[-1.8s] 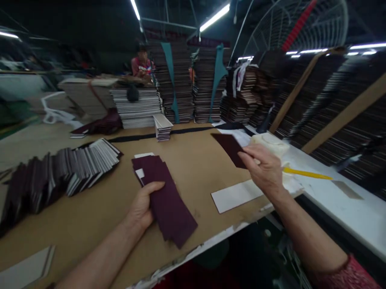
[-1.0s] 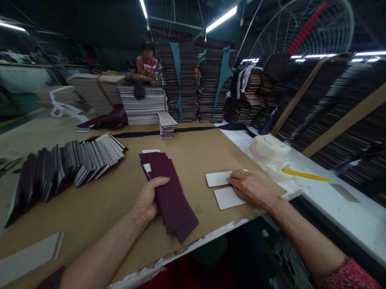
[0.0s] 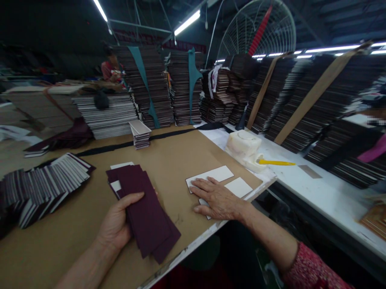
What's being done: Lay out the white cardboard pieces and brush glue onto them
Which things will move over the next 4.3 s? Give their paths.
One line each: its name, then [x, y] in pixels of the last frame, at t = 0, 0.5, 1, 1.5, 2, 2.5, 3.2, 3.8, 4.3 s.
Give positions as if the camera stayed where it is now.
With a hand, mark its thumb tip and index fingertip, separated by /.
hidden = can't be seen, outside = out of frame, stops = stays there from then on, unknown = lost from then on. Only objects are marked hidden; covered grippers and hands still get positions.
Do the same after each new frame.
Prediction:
stack of maroon and white cards: [144, 210] [144, 212] [145, 211] [146, 212] [148, 212] [148, 213] [150, 215] [151, 212] [151, 222]
white card with maroon back: hidden hidden hidden hidden hidden hidden [189, 136] [193, 174] [193, 172]
right hand: [194, 212]/[190, 191] [187, 206]/[185, 186] [189, 202]/[186, 182] [196, 178]/[192, 170] [196, 193]/[190, 187] [188, 198]/[183, 189] [193, 143]/[197, 145] [198, 178]/[201, 184] [158, 201]/[166, 204]

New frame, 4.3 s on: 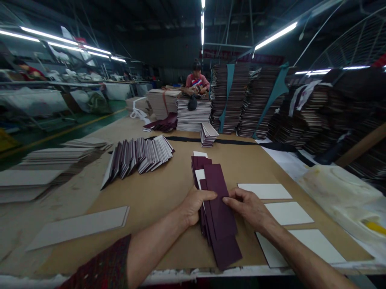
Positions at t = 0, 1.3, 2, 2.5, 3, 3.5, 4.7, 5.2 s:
stack of maroon and white cards: [214, 215] [203, 200] [206, 196] [205, 199] [208, 196] [207, 191] [190, 181] [136, 242]
white card with maroon back: [220, 201] [255, 177] stops
white card with maroon back: hidden [227, 210] [243, 162] [252, 166] stops
white card with maroon back: hidden hidden hidden [215, 204] [251, 143] hidden [245, 159] [245, 159]
white card with maroon back: hidden hidden hidden hidden hidden hidden [206, 187] [201, 233]
left hand: [218, 197]/[218, 189] [214, 188]/[216, 186] [211, 187]/[215, 183] [215, 189]/[213, 186] [208, 183]/[215, 182] [209, 183]/[214, 184] [201, 177]/[201, 173] [142, 226]/[154, 214]
right hand: [223, 200]/[227, 206] [227, 189]/[234, 197] [243, 166]/[246, 164] [217, 199]/[223, 204] [257, 141]/[259, 143] unknown

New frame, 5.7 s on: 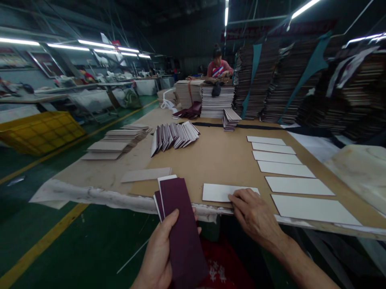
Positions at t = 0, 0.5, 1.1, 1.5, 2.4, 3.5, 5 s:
stack of maroon and white cards: [181, 229] [199, 207] [188, 216] [186, 211] [186, 206] [188, 200] [185, 203]
white card with maroon back: hidden [209, 211] [222, 174] stops
left hand: [183, 213]/[188, 210] [218, 209]/[212, 203] [192, 202]/[194, 200] [193, 195]/[193, 196] [184, 193]/[192, 192] [188, 187]/[191, 187] [184, 185]/[194, 187]
right hand: [235, 204]/[229, 199] [218, 213]/[218, 214] [236, 177]/[233, 182] [218, 193]/[216, 198] [232, 162]/[232, 167] [220, 174]/[217, 170] [216, 139]/[218, 147]

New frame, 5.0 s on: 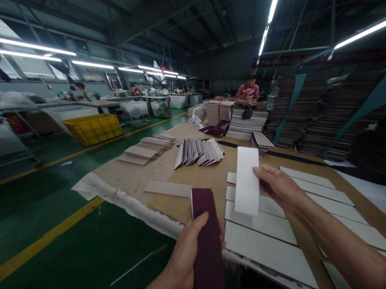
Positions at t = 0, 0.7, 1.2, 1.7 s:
stack of maroon and white cards: [206, 237] [200, 223] [213, 229] [209, 220]
white card with maroon back: [247, 181] [245, 171] stops
white card with maroon back: hidden hidden [216, 221] [234, 211]
left hand: [208, 213]/[217, 218] [198, 206]/[206, 209] [224, 208]/[224, 209] [224, 206]/[219, 195]
right hand: [251, 168]/[250, 175] [236, 163]/[237, 164] [218, 197]/[226, 207] [237, 176]/[244, 189]

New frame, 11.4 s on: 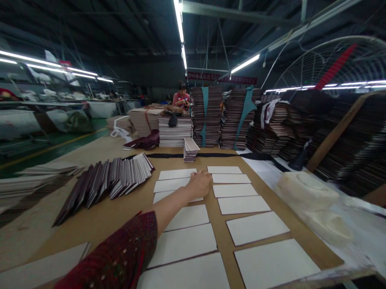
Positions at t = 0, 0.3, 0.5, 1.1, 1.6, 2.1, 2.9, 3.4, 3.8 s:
yellow glue brush: hidden [296, 161] [250, 155] [225, 164] [227, 164] [246, 165] [238, 168] [232, 172] [247, 172]
left hand: [211, 186]/[211, 182] [209, 181]/[214, 177] [209, 180]/[214, 175] [209, 178]/[211, 180] [209, 179]/[211, 180] [209, 179]/[211, 180] [207, 182]/[212, 187] stops

